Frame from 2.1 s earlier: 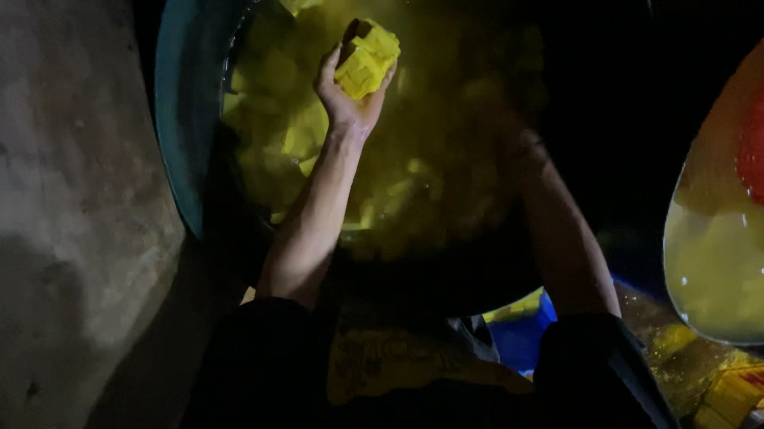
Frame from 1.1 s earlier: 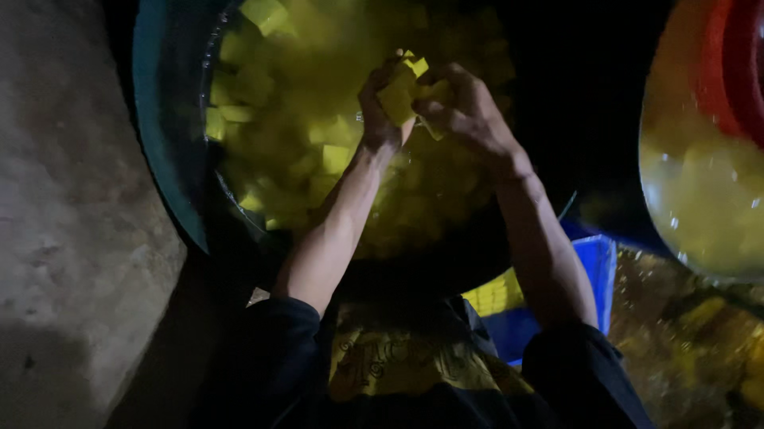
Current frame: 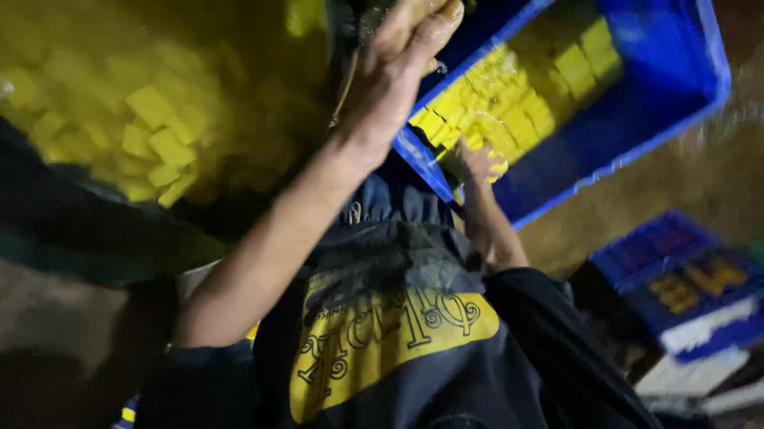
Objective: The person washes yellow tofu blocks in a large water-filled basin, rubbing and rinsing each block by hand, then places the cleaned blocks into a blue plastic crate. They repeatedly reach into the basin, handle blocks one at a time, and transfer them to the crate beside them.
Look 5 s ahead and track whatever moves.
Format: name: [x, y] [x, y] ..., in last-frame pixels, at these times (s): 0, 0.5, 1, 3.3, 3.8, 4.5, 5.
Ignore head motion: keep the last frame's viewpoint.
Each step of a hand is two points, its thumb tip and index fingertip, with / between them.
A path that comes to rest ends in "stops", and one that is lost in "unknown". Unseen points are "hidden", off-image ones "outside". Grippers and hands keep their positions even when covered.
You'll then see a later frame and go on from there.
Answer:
stack of yellow tofu blocks: hidden hidden hidden [59, 24] outside outside [518, 73]
left hand: [440, 25]/[448, 5] [285, 98]/[270, 87] [288, 35]/[277, 26] outside [17, 11]/outside outside outside
right hand: [470, 130]/[509, 136] [442, 1]/outside [332, 14]/outside [147, 83]/[154, 36] outside [425, 45]/outside [514, 48]/[492, 42]

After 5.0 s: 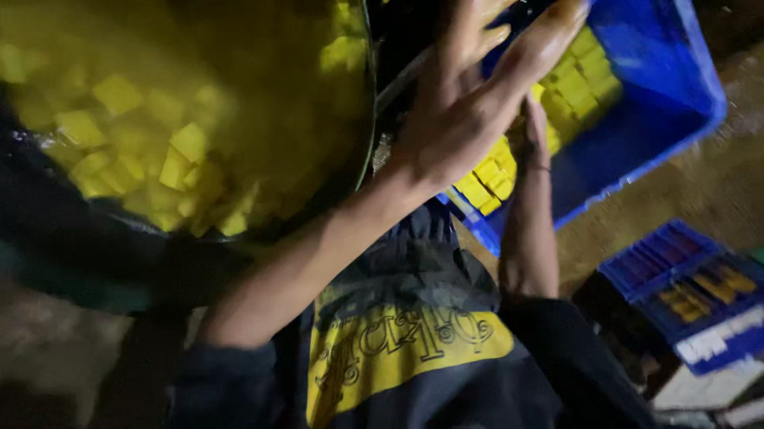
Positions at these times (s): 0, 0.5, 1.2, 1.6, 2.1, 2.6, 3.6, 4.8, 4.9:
stack of yellow tofu blocks: hidden hidden hidden hidden [132, 62] [123, 15] [59, 83] [366, 33] [517, 111]
left hand: [560, 41]/outside [248, 60]/[207, 10] [353, 147]/[334, 125] [272, 102]/[266, 87] [78, 51]/[101, 19] [29, 10]/outside [8, 99]/[1, 54] outside [467, 26]/outside
right hand: [526, 78]/[503, 72] [490, 94]/[507, 82] [318, 106]/[317, 92] [156, 37]/[155, 19] [137, 45]/[149, 45] [177, 11]/outside [124, 62]/[126, 52] [352, 156]/[333, 17] [484, 177]/[495, 72]

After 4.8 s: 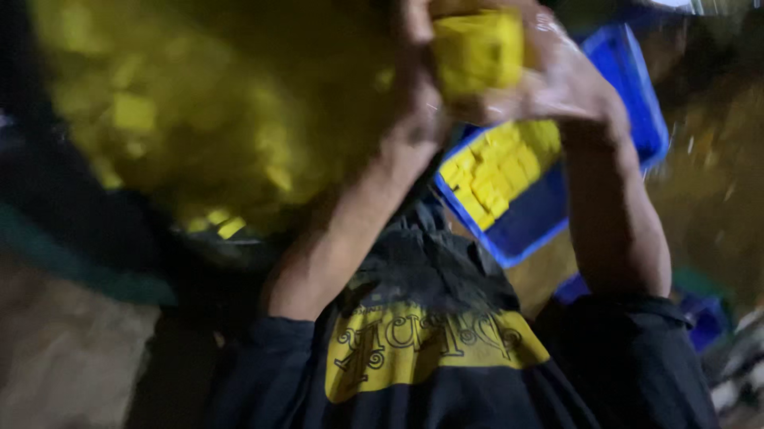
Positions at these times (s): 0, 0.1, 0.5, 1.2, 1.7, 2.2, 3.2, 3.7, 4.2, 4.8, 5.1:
stack of yellow tofu blocks: [477, 50] [574, 110] [504, 172] hidden hidden hidden hidden hidden hidden hidden hidden
stack of yellow tofu blocks: hidden hidden hidden hidden hidden hidden [191, 36] [215, 52] [230, 52] [203, 9] outside
left hand: [437, 15]/outside [544, 53]/[535, 25] [514, 77]/[500, 50] [254, 129]/[229, 91] [238, 127]/[243, 116] [156, 38]/[130, 25] [168, 23]/[175, 8] [174, 51]/[186, 16] [202, 53]/[215, 32] outside outside
right hand: [472, 130]/[476, 34] [557, 152]/[559, 84] [495, 161]/[495, 169] [489, 78]/[503, 59] [291, 71]/[301, 59] outside [162, 42]/[138, 1] outside [36, 95]/outside [225, 34]/outside [278, 25]/outside

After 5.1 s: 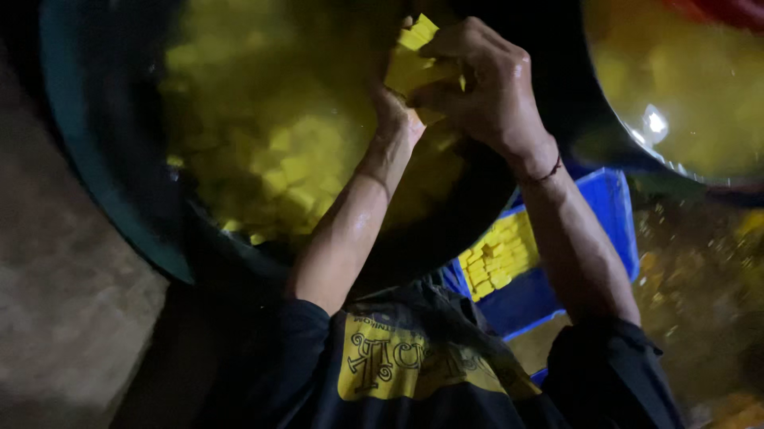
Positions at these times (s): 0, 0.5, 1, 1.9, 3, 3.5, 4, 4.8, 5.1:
stack of yellow tofu blocks: [421, 67] [622, 255] [479, 223] hidden hidden hidden hidden hidden hidden
stack of yellow tofu blocks: hidden hidden hidden hidden [263, 82] [311, 71] [210, 81] [258, 86] [323, 69]
left hand: [389, 34]/[418, 19] [619, 213]/[588, 174] [522, 151]/[520, 136] [338, 211]/[333, 202] [246, 69]/[255, 54] [279, 61]/[294, 43] [165, 77]/[187, 51] [228, 78]/[249, 69] [293, 54]/[308, 32]
right hand: [413, 98]/[427, 47] [609, 272]/[612, 232] [473, 203]/[482, 209] [398, 167]/[390, 148] [285, 62]/[273, 54] [312, 67]/[309, 34] [317, 128]/[319, 106] [298, 77]/[287, 74] [352, 64]/[343, 42]

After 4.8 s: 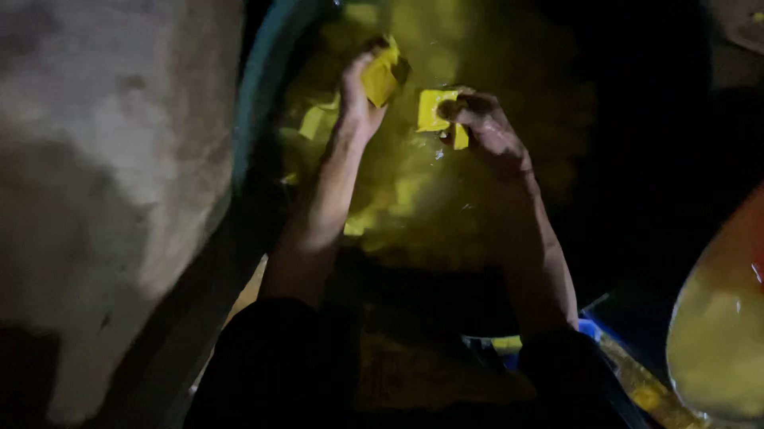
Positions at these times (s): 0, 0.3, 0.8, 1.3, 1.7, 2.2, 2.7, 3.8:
stack of yellow tofu blocks: [383, 74] [457, 112] [581, 314] [460, 333] [445, 311] hidden hidden hidden
left hand: [365, 49]/[385, 52] [440, 78]/[463, 68] [582, 263]/[590, 242] [505, 295]/[542, 259] [493, 279]/[531, 244] [410, 162]/[419, 138] [351, 183]/[350, 177] [398, 80]/[394, 46]
right hand: [439, 109]/[425, 93] [487, 130]/[491, 106] [562, 333]/[586, 291] [471, 325]/[463, 325] [457, 295]/[460, 307] [477, 302]/[486, 295] [482, 207]/[492, 192] [419, 77]/[422, 46]

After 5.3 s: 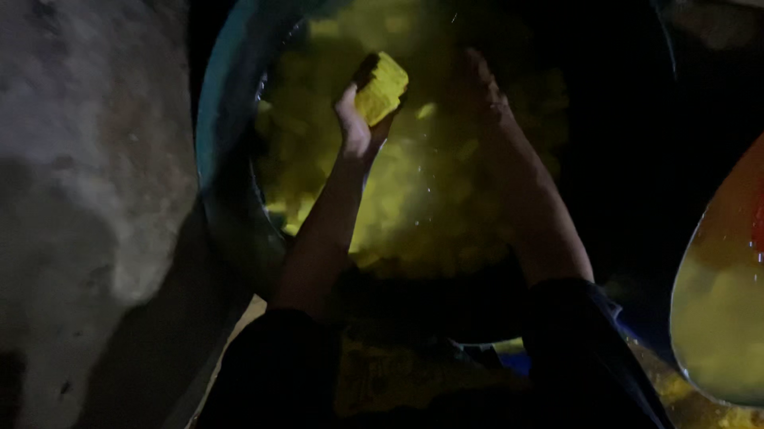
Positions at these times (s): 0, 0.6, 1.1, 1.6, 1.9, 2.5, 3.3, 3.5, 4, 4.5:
stack of yellow tofu blocks: [380, 89] [442, 118] [552, 248] [522, 332] [480, 296] hidden hidden hidden hidden hidden
stack of yellow tofu blocks: hidden hidden hidden hidden hidden hidden [414, 131] [409, 122] [396, 98] [430, 116]
left hand: [351, 75]/[376, 66] [422, 82]/[445, 74] [568, 217]/[571, 190] [548, 316]/[587, 277] [539, 325]/[590, 290] [431, 185]/[441, 169] [423, 133]/[420, 110] [428, 109]/[422, 85] [393, 65]/[402, 70] [423, 75]/[441, 70]
right hand: [431, 73]/[449, 40] [467, 146]/[460, 118] [532, 289]/[592, 220] [542, 347]/[532, 323] [495, 269]/[512, 278] [538, 294]/[542, 294] [465, 152]/[473, 141] [458, 106]/[468, 89] [414, 67]/[424, 46] [436, 116]/[450, 91]

